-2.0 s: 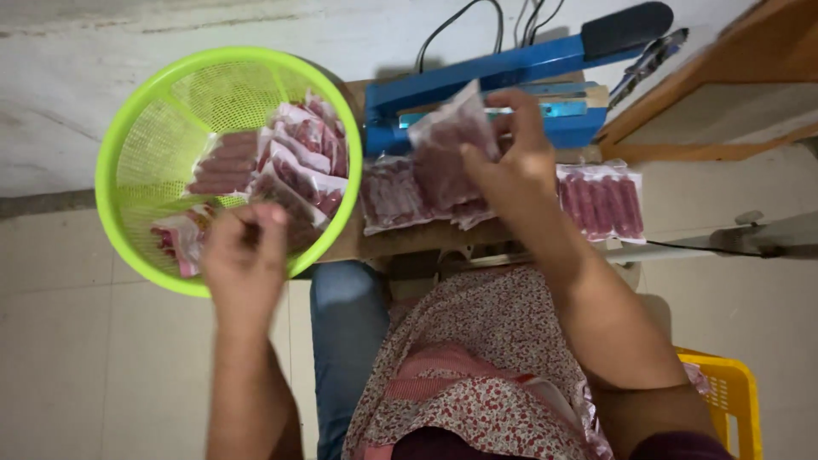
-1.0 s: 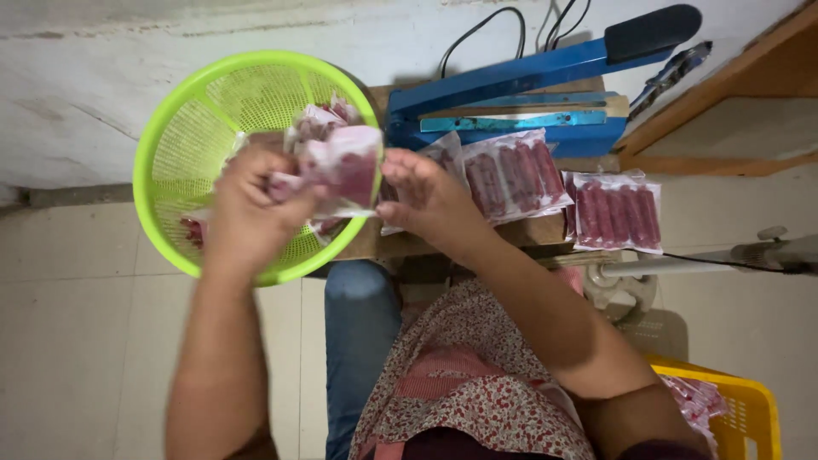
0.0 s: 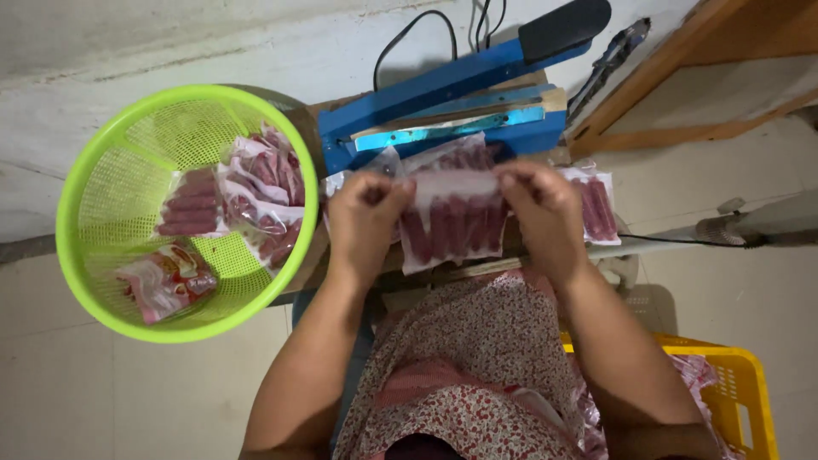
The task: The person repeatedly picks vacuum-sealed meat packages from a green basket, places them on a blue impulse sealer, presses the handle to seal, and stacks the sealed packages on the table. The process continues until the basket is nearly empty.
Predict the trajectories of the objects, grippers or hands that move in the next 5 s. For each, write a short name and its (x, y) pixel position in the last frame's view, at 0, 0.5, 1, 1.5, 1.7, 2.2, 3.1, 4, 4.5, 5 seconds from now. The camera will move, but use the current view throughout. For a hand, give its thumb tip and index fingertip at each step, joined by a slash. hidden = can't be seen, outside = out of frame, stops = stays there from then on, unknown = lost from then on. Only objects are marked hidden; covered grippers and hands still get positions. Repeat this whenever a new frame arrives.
blue impulse sealer with black-grip handle: (458, 77) (458, 77) (458, 77) (448, 98) (444, 105) (445, 105) (455, 75) stops
clear sausage pack: (452, 220) (449, 148) (449, 143) (449, 143) (449, 143) (449, 143) (449, 143) (369, 193) (364, 199) (358, 191)
clear sausage pack: (266, 227) (266, 227) (266, 227) (266, 227) (266, 227) (266, 227) (266, 227) (266, 227) (263, 232) (298, 221)
left hand: (411, 185)/(397, 187) (426, 146)/(404, 138) (392, 159)/(385, 161) (393, 203)/(388, 207) (400, 208)/(395, 210) (419, 233)/(415, 228) (401, 279)/(399, 278) (223, 223)/(207, 198) (249, 235)/(241, 217) (294, 227)/(267, 201)
right hand: (499, 180)/(490, 171) (481, 97)/(483, 95) (619, 41)/(621, 33) unknown

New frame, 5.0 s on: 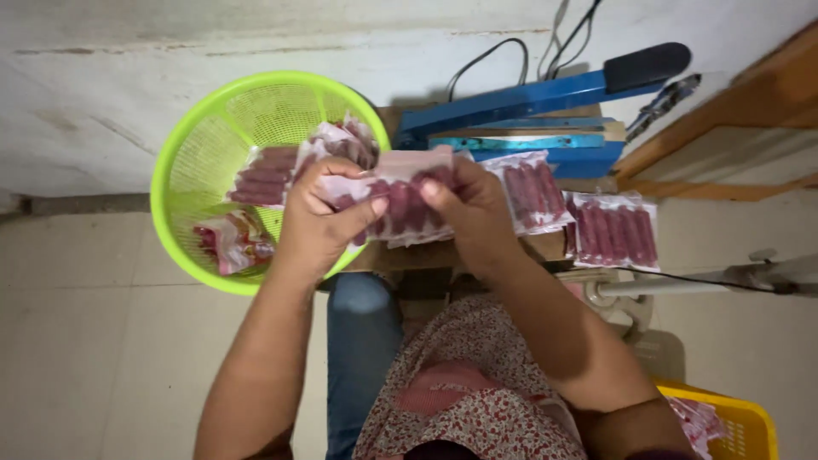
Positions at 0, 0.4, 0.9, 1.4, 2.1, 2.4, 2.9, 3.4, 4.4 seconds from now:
blue impulse sealer with black-grip handle: (537, 95) (537, 95) (537, 95) (537, 95) (555, 84) (518, 113) (511, 121) (516, 118) (535, 95)
clear sausage pack: (399, 198) (489, 215) (520, 185) (520, 159) (523, 159) (523, 159) (523, 159) (523, 159) (554, 161)
left hand: (384, 206)/(363, 179) (445, 194)/(441, 189) (487, 146)/(479, 148) (496, 158)/(485, 148) (487, 207)/(483, 200) (490, 217)/(491, 209) (502, 227)/(503, 218) (482, 276)/(482, 269) (380, 236)/(381, 232)
right hand: (413, 189)/(425, 189) (525, 195)/(522, 188) (560, 149)/(560, 152) (552, 121)/(555, 130) (655, 20)/(671, 15) (606, 66)/(608, 56) (608, 77)/(603, 65) (617, 60)/(618, 52) (569, 156)/(623, 120)

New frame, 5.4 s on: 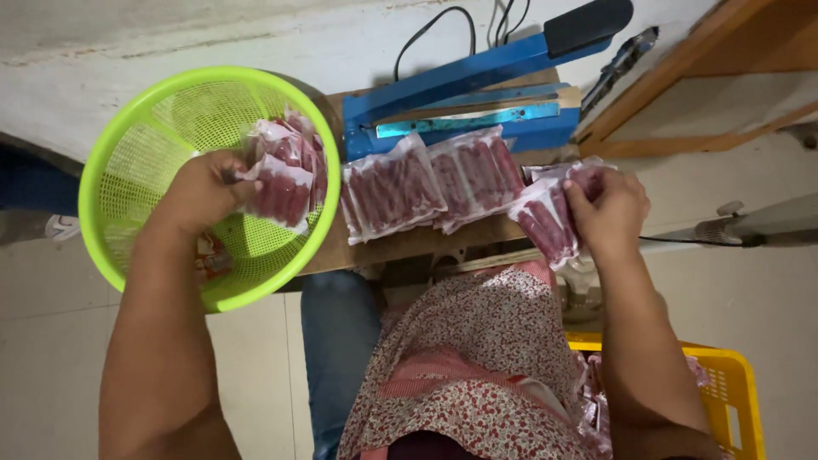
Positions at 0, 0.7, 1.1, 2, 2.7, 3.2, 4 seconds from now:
blue impulse sealer with black-grip handle: (481, 70) (481, 70) (481, 70) (481, 70) (481, 70) (481, 70) (486, 46)
clear sausage pack: (557, 210) (557, 181) (547, 174) (564, 167) stops
clear sausage pack: (277, 193) (280, 173) (297, 156) (474, 205) (473, 147) (468, 135) (467, 127)
left hand: (260, 190)/(249, 182) (257, 178)/(248, 176) (273, 161)/(263, 169) (422, 183)/(414, 190) (433, 112)/(420, 121) (429, 128)/(419, 132) (435, 168)/(421, 146)
right hand: (569, 186)/(592, 178) (597, 162)/(614, 154) (577, 160)/(592, 134) (530, 174)/(504, 172) (501, 104)/(500, 102) (503, 90)/(509, 105) (607, 6)/(607, 4)

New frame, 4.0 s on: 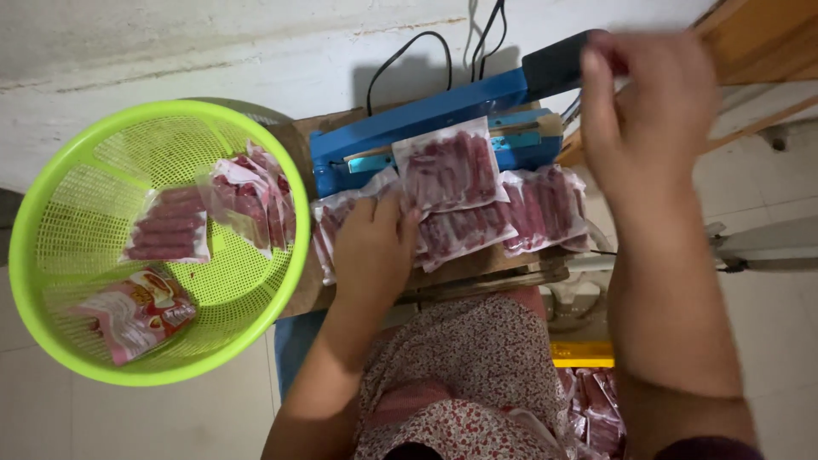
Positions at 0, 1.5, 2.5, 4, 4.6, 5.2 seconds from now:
blue impulse sealer with black-grip handle: (463, 101) (447, 126) (452, 104) stops
clear sausage pack: (169, 226) (169, 226) (170, 214) (386, 173) (489, 205) (464, 203)
left hand: (413, 212)/(398, 189) (195, 227)/(191, 206) (199, 252)/(203, 224) (399, 206)/(400, 222) (448, 220)/(431, 145) (441, 178)/(438, 179)
right hand: (593, 57)/(592, 53) (535, 57)/(524, 46) (564, 120)/(571, 118) (382, 218)/(397, 160) (484, 212)/(495, 184) (515, 165)/(510, 169)

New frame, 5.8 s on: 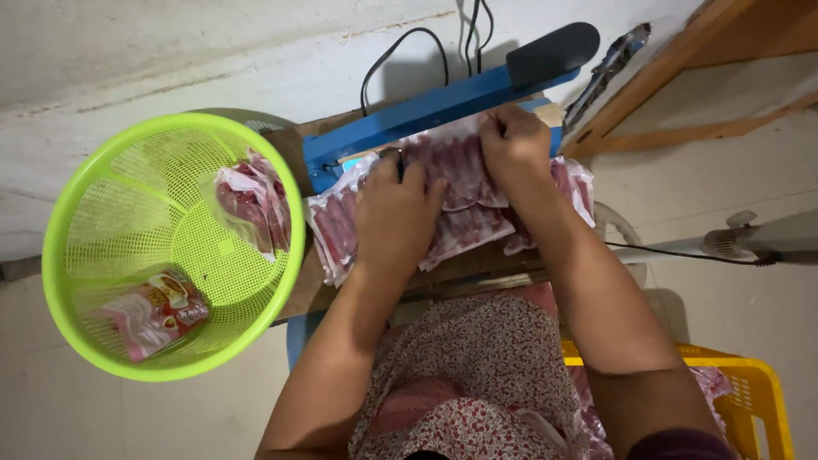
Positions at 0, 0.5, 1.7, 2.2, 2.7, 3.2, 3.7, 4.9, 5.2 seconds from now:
blue impulse sealer with black-grip handle: (445, 102) (445, 102) (436, 129) (437, 120) (438, 97) stops
clear sausage pack: (454, 164) (451, 163) (447, 164) (440, 172) (440, 172) (440, 167) (539, 187) stops
clear sausage pack: (245, 208) (245, 208) (245, 208) (245, 208) (245, 208) (245, 211) (215, 223) (443, 223) (463, 230)
left hand: (439, 182)/(417, 160) (440, 189)/(415, 166) (445, 205)/(423, 175) (373, 271)/(362, 246) (198, 230)/(174, 182) (242, 235)/(225, 210) (196, 242)/(200, 221) (396, 212)/(391, 193) (430, 248)/(428, 228)
right hand: (483, 119)/(486, 121) (523, 112)/(521, 107) (508, 64)/(496, 46) (506, 54)/(501, 39) (563, 67)/(582, 42) (463, 146)/(501, 114) (564, 167)/(600, 131) (482, 192)/(477, 181) (491, 213)/(488, 200)

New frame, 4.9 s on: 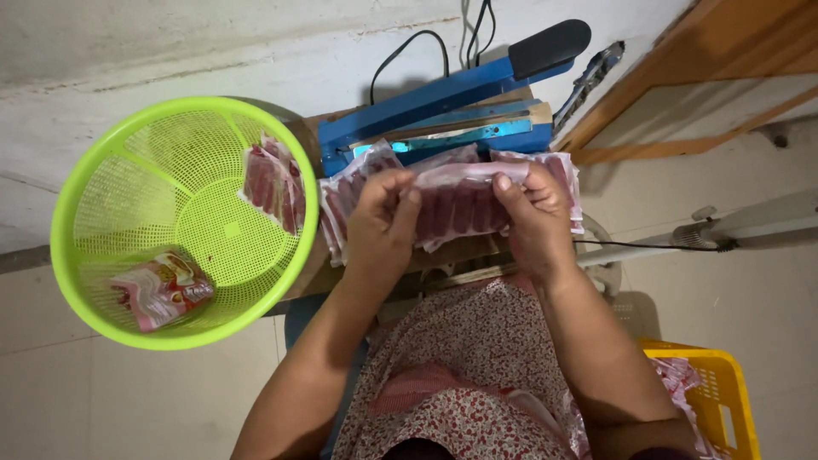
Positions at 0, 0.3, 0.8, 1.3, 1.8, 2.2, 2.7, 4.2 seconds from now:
blue impulse sealer with black-grip handle: (447, 92) (447, 92) (447, 92) (447, 92) (447, 92) (447, 92) (451, 87) (444, 122)
clear sausage pack: (460, 202) (478, 209) (482, 227) (445, 159) (452, 153) (453, 148) (447, 148) (448, 157)
left hand: (416, 193)/(411, 175) (446, 227)/(445, 208) (441, 216)/(427, 210) (405, 138)/(397, 138) (425, 152)/(416, 146) (437, 161)/(420, 144) (421, 158)/(395, 148) (340, 255)/(334, 239)
right hand: (495, 175)/(490, 166) (501, 196)/(499, 185) (528, 192)/(519, 191) (473, 118)/(477, 121) (479, 110)/(492, 124) (514, 120)/(525, 117) (515, 31)/(515, 26) (521, 55)/(507, 47)

